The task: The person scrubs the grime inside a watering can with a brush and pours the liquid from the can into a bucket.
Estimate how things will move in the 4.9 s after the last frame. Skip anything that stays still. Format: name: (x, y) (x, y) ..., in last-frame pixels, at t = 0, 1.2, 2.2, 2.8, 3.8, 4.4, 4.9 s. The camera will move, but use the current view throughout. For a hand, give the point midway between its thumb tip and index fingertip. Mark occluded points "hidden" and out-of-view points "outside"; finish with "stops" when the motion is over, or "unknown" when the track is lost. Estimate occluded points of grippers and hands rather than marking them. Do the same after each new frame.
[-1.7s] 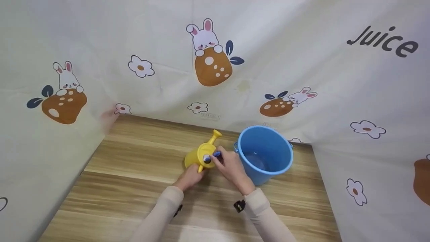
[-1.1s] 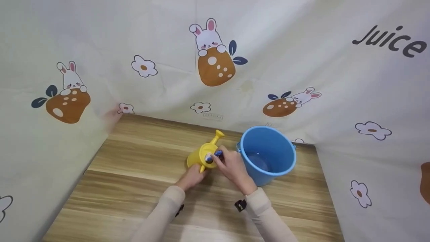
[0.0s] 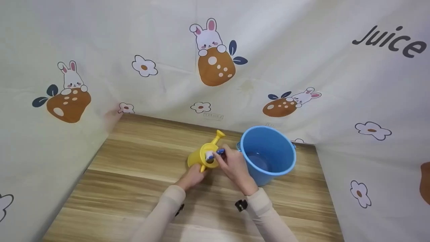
blue-handled scrub brush: (214, 155) (215, 154) (214, 154) (215, 155) hidden (233, 151) (229, 161)

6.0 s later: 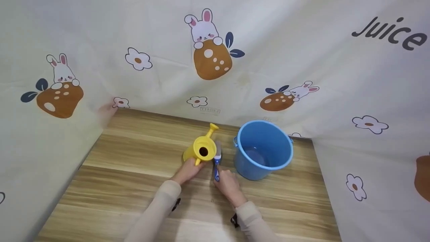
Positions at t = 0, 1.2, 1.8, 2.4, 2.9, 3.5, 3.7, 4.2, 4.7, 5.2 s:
yellow watering can: (200, 149) (200, 149) (200, 148) (201, 143) (211, 118) (241, 111) (247, 108) (257, 103) (260, 102) (262, 102)
left hand: (202, 166) (202, 167) (200, 167) (198, 161) (209, 139) (235, 133) (240, 131) (248, 126) (251, 125) (252, 125)
right hand: (214, 177) (218, 160) (269, 137) (283, 146) (281, 149) stops

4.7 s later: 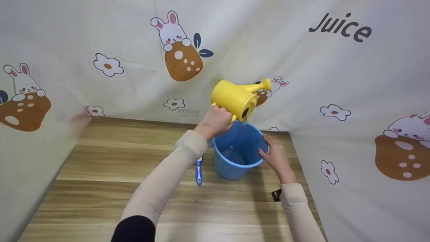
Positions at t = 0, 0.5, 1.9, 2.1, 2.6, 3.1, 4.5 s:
yellow watering can: (234, 99) (235, 99) (238, 99) (239, 99) (238, 101) (240, 103) (244, 108)
left hand: (227, 122) (227, 122) (230, 121) (230, 122) (229, 123) (230, 124) (238, 126)

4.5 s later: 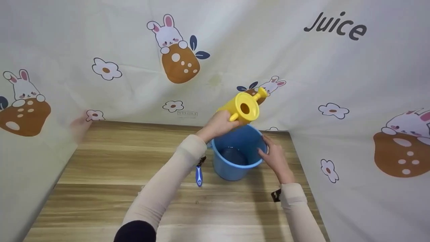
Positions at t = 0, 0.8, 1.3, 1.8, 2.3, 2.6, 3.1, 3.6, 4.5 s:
yellow watering can: (241, 108) (235, 111) (226, 110) (210, 107) (182, 112) (169, 119) (162, 131) (160, 140) (158, 147)
left hand: (236, 126) (229, 121) (219, 121) (202, 119) (175, 124) (163, 131) (159, 143) (159, 153) (165, 163)

